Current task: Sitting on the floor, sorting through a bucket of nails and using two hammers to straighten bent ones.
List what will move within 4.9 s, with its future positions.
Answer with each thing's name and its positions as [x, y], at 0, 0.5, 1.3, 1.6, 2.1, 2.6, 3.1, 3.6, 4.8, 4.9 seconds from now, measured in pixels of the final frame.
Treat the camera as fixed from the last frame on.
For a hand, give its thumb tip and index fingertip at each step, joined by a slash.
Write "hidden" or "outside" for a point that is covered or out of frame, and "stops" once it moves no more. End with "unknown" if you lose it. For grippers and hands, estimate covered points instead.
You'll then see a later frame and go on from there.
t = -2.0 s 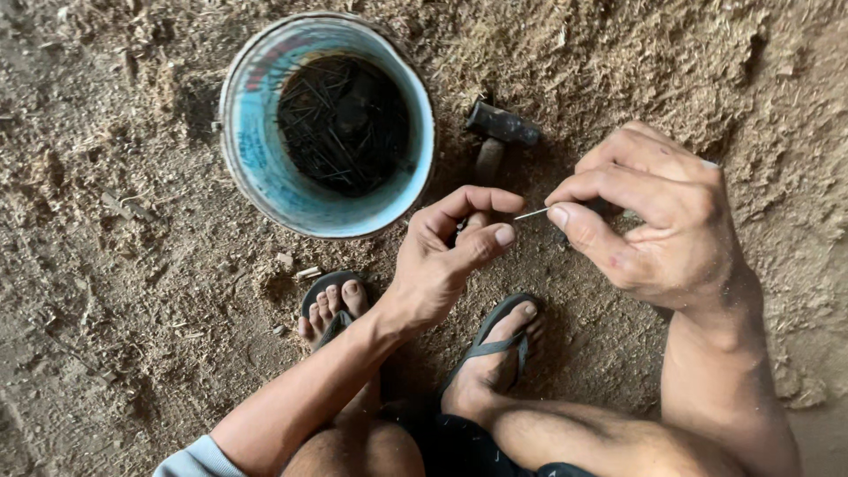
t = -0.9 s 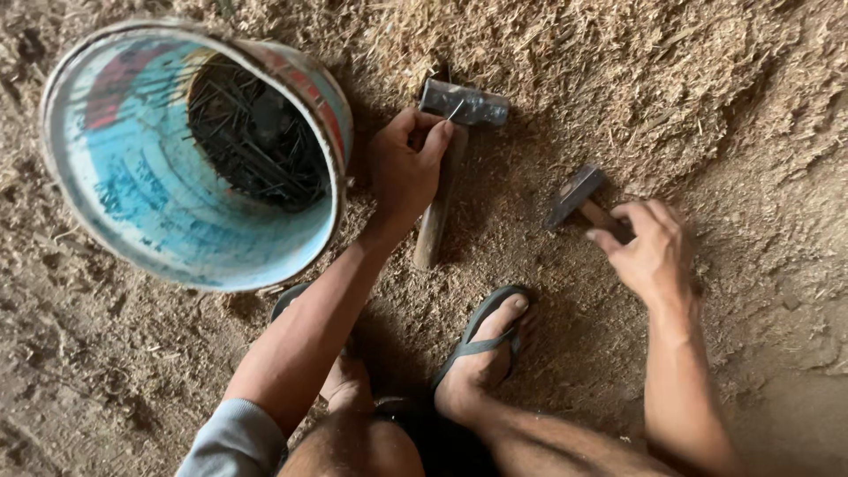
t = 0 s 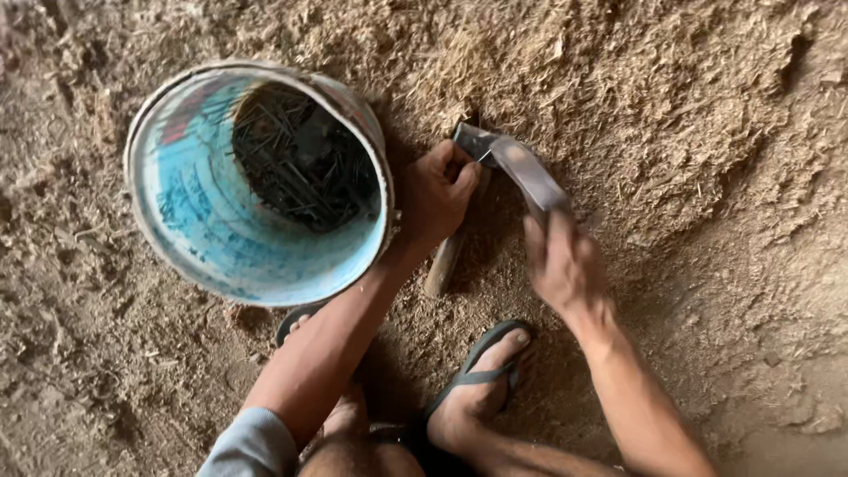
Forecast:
long-handled cross-peen hammer: [537, 201] [552, 201] [524, 196] [573, 168] [549, 200] stops
small bunch of nails: hidden hidden hidden hidden hidden hidden [498, 239] [500, 252] [554, 256] [555, 252]
thin metal nail: [485, 156] [489, 158] [483, 156] [497, 158] [522, 222] hidden hidden hidden hidden hidden
left hand: [474, 163]/[471, 167] [478, 164]/[474, 167] [476, 165]/[473, 170] [482, 171]/[484, 175] [520, 230]/[520, 228] [429, 169]/[519, 172] [434, 173]/[555, 181] [456, 207]/[540, 210] [497, 241]/[532, 217] [504, 247]/[533, 220]
right hand: [532, 223]/[540, 222] [534, 232]/[541, 236] [520, 225]/[541, 221] [547, 196]/[562, 217] [543, 224]/[535, 212] [523, 255]/[515, 239] [532, 256]/[534, 229] [493, 261]/[503, 250] [547, 268]/[544, 265] [547, 266]/[544, 261]

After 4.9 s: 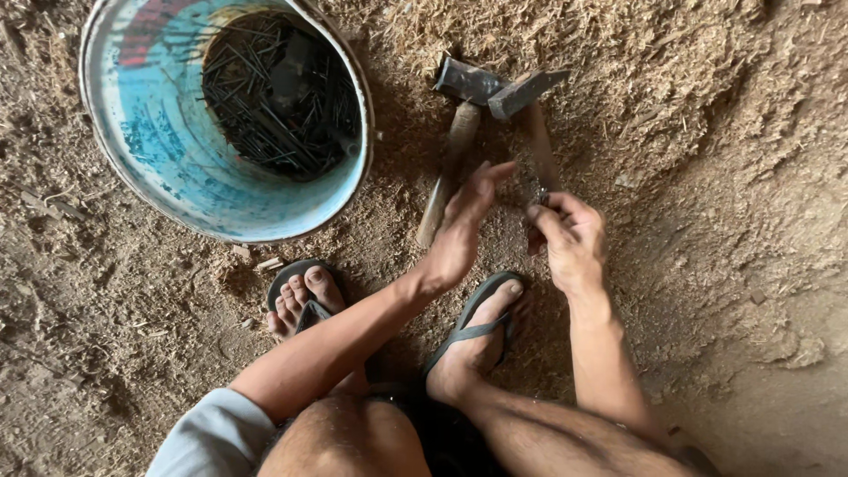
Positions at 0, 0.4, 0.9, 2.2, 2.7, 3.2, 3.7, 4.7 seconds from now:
long-handled cross-peen hammer: [538, 135] [538, 135] [538, 135] [544, 136] [542, 171] [504, 143] [547, 160] [568, 153]
small bunch of nails: [541, 199] [482, 200] [475, 203] hidden hidden hidden hidden hidden
left hand: [488, 182]/[516, 160] [460, 156]/[510, 152] [465, 160]/[500, 163] [451, 100]/[451, 105] [452, 101]/[456, 111] [450, 103]/[452, 114] [452, 103]/[451, 116] [479, 169]/[505, 150]
right hand: [534, 213]/[530, 209] [487, 213]/[482, 205] [492, 211]/[491, 196] [534, 194]/[556, 191] [515, 196]/[535, 198] [511, 190]/[528, 207] [529, 189]/[546, 210] [515, 206]/[526, 199]

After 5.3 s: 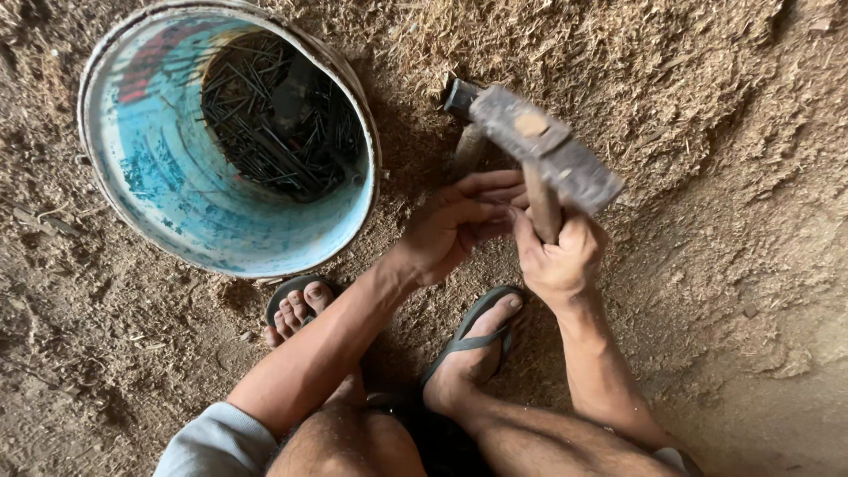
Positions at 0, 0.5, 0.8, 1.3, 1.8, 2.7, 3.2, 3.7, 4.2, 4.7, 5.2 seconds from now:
long-handled cross-peen hammer: [541, 186] [571, 121] [557, 150] [535, 189] [548, 184] [565, 171] [571, 152] [624, 154] [598, 121] [618, 133] [587, 124]
thin metal nail: hidden [499, 182] [477, 120] [473, 121] hidden hidden hidden hidden hidden hidden hidden
left hand: [493, 205]/[517, 175] [485, 180]/[486, 177] [462, 127]/[465, 131] [460, 126]/[460, 137] [458, 124]/[459, 137] [493, 200]/[485, 188] [503, 179]/[525, 138] [479, 159]/[506, 151] [489, 178]/[498, 167] [504, 193]/[511, 177] [497, 185]/[499, 187]
right hand: [515, 206]/[536, 214] [526, 186]/[542, 191] [541, 201]/[541, 206] [524, 218]/[542, 236] [532, 221]/[544, 227] [545, 225]/[550, 230] [501, 209]/[528, 203] [520, 211]/[541, 208] [522, 185]/[537, 181] [520, 190]/[545, 184] [507, 189]/[530, 182]

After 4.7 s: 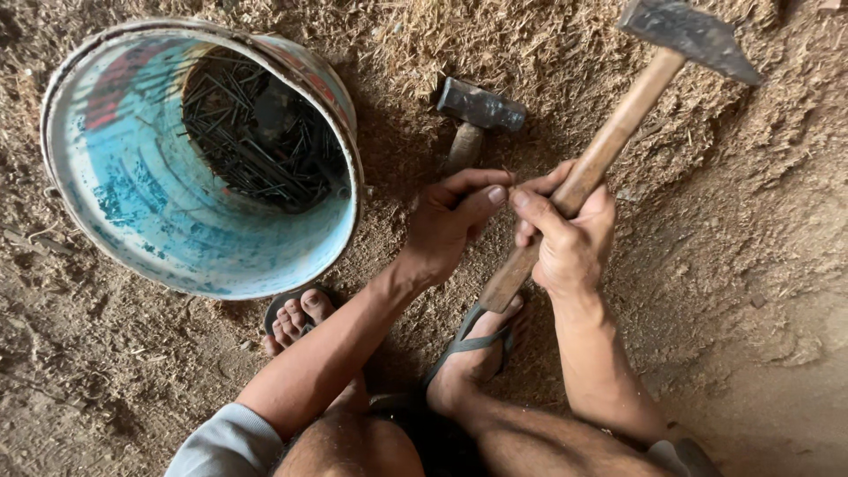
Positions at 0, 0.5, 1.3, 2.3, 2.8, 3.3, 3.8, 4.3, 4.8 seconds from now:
long-handled cross-peen hammer: [617, 130] [586, 121] [618, 98] [534, 168] [532, 162] [551, 144] [547, 136] [549, 107] [609, 87]
thin metal nail: [511, 188] [505, 178] [499, 164] [479, 121] [477, 113] [475, 109] [479, 122] [489, 142] [499, 161]
left hand: [501, 193]/[508, 176] [494, 185]/[496, 188] [491, 171]/[490, 163] [467, 128]/[468, 124] [466, 128]/[468, 124] [467, 135]/[467, 130] [466, 130]/[472, 128] [496, 160]/[504, 156] [491, 174]/[494, 164]
right hand: [518, 191]/[543, 184] [504, 191]/[528, 182] [519, 155]/[545, 151] [532, 204]/[548, 206] [531, 202]/[544, 207] [547, 194]/[549, 206] [534, 186]/[542, 189] [502, 176]/[523, 176] [513, 150]/[541, 151]

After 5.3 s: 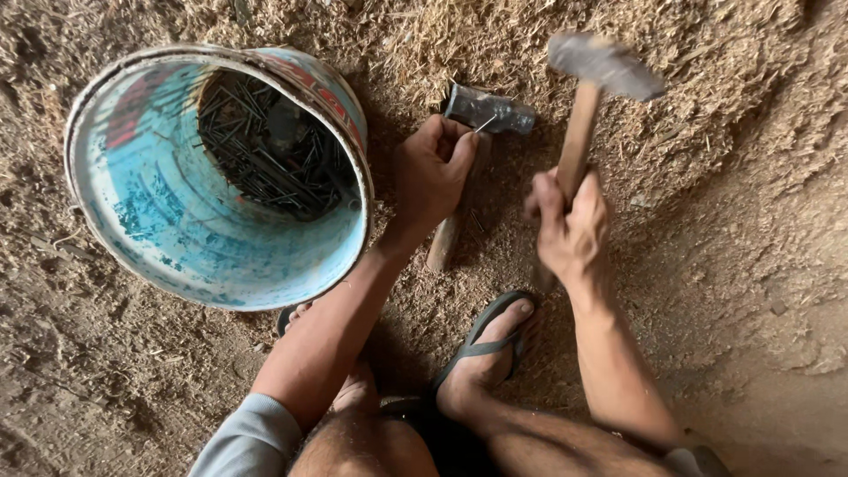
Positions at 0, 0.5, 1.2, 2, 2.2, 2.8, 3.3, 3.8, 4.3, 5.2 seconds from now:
long-handled cross-peen hammer: [580, 130] [575, 187] [573, 187] [575, 159] [578, 166] [598, 152] [634, 136] [600, 131] [567, 172] [602, 212]
left hand: [477, 136]/[473, 138] [477, 132]/[477, 138] [469, 127]/[468, 131] [485, 206]/[480, 198] [482, 168]/[500, 161] [444, 138]/[526, 130] [510, 193]/[521, 162] [468, 126]/[469, 127] [466, 118]/[467, 128] [470, 120]/[470, 132]
right hand: [548, 174]/[543, 185] [554, 224]/[549, 223] [526, 212]/[552, 234] [566, 200]/[558, 229] [545, 219]/[547, 229] [514, 216]/[532, 220] [539, 204]/[558, 200] [557, 185]/[546, 192] [549, 218]/[545, 221] [558, 230]/[558, 240]

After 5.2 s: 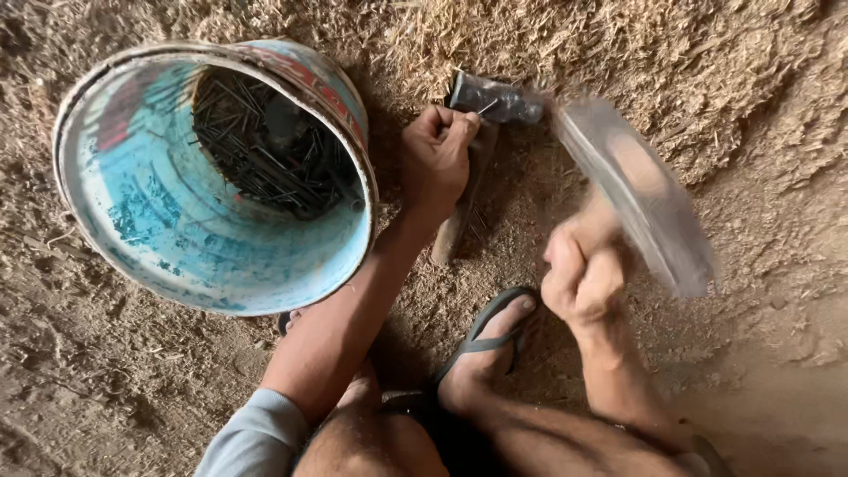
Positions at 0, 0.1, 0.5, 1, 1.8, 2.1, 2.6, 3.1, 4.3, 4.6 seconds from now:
long-handled cross-peen hammer: [610, 212] [559, 194] [533, 163] [572, 162] [622, 179] [642, 172] [666, 174] [677, 156] [586, 141] [593, 153]
left hand: [476, 117]/[476, 130] [473, 118]/[473, 133] [470, 113]/[465, 135] [478, 120]/[471, 143] [510, 185]/[534, 148] [522, 194]/[550, 157] [484, 165]/[520, 149] [532, 217]/[542, 195] [462, 179]/[471, 171] [379, 194]/[433, 172]
right hand: [564, 230]/[564, 240] [539, 217]/[553, 224] [524, 206]/[545, 219] [552, 211]/[554, 238] [520, 230]/[544, 235] [526, 222]/[549, 228] [542, 224]/[558, 229] [559, 215]/[582, 211] [543, 204]/[541, 210] [545, 212]/[544, 217]

